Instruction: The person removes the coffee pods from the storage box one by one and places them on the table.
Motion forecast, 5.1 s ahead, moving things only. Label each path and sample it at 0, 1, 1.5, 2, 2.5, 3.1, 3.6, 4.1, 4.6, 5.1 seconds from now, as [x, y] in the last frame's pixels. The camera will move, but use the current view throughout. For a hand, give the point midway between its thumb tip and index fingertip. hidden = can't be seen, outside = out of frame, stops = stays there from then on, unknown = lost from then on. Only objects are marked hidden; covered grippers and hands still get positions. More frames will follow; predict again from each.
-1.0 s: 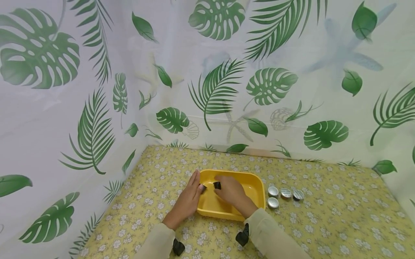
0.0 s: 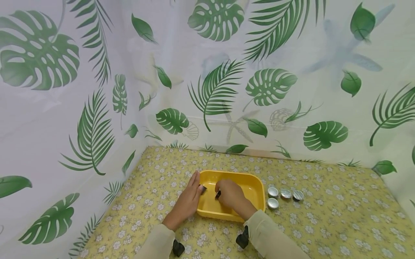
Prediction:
black coffee pod with silver lid: [218, 195] [218, 196] [219, 196] [225, 196] [227, 198] [231, 201] [236, 200] [242, 201] [251, 201] [256, 203]
right hand: [222, 189] [223, 190] [223, 190] [227, 190] [228, 192] [233, 195] [238, 194] [244, 195] [252, 196] [257, 197]

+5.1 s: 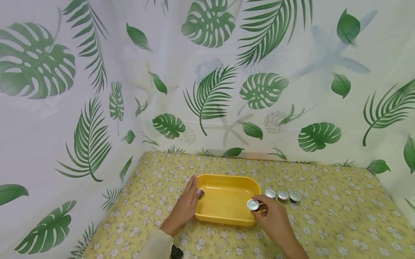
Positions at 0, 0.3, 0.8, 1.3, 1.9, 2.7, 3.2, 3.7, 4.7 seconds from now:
black coffee pod with silver lid: [253, 205] [256, 205] [264, 208] [276, 211] [284, 211] [286, 211] [285, 211] stops
right hand: [254, 199] [258, 199] [264, 201] [275, 204] [282, 204] [284, 207] [284, 206] stops

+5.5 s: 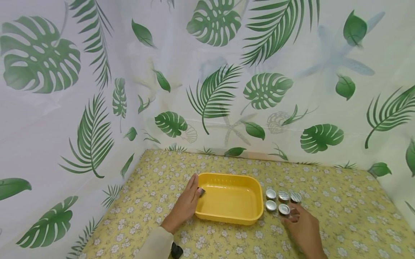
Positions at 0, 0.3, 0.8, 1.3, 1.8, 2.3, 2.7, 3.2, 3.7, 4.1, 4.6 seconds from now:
right hand: [284, 205] [289, 205] [286, 203] [278, 202] [266, 196] [251, 195] [241, 196] [234, 195] [227, 195] [220, 195] [214, 195]

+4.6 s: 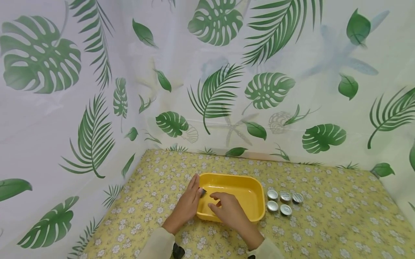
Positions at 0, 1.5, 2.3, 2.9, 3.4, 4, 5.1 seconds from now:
right hand: [215, 195] [209, 190] [210, 186] [206, 188] [207, 189] [207, 187] [207, 191]

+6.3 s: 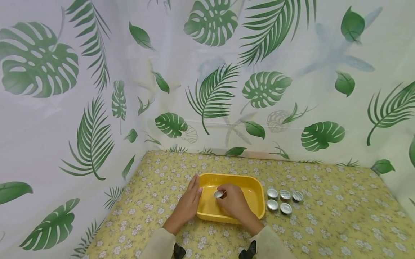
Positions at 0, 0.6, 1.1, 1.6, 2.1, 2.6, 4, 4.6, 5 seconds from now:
dark brown coffee pod with silver lid: [219, 194] [227, 196] [233, 198] [237, 201] [243, 203] [250, 206] [279, 207] [293, 205] [299, 207]
right hand: [222, 190] [230, 191] [235, 192] [239, 195] [244, 197] [250, 199] [279, 200] [290, 197] [296, 200]

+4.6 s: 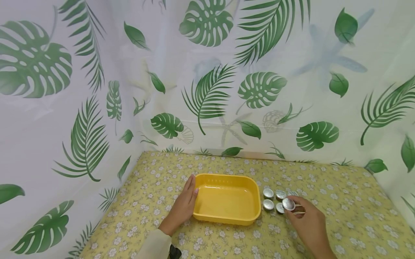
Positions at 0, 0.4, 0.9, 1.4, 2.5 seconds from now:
dark brown coffee pod with silver lid: [289, 204] [295, 206] [297, 210] [295, 211] [293, 209]
right hand: [286, 197] [292, 199] [294, 205] stops

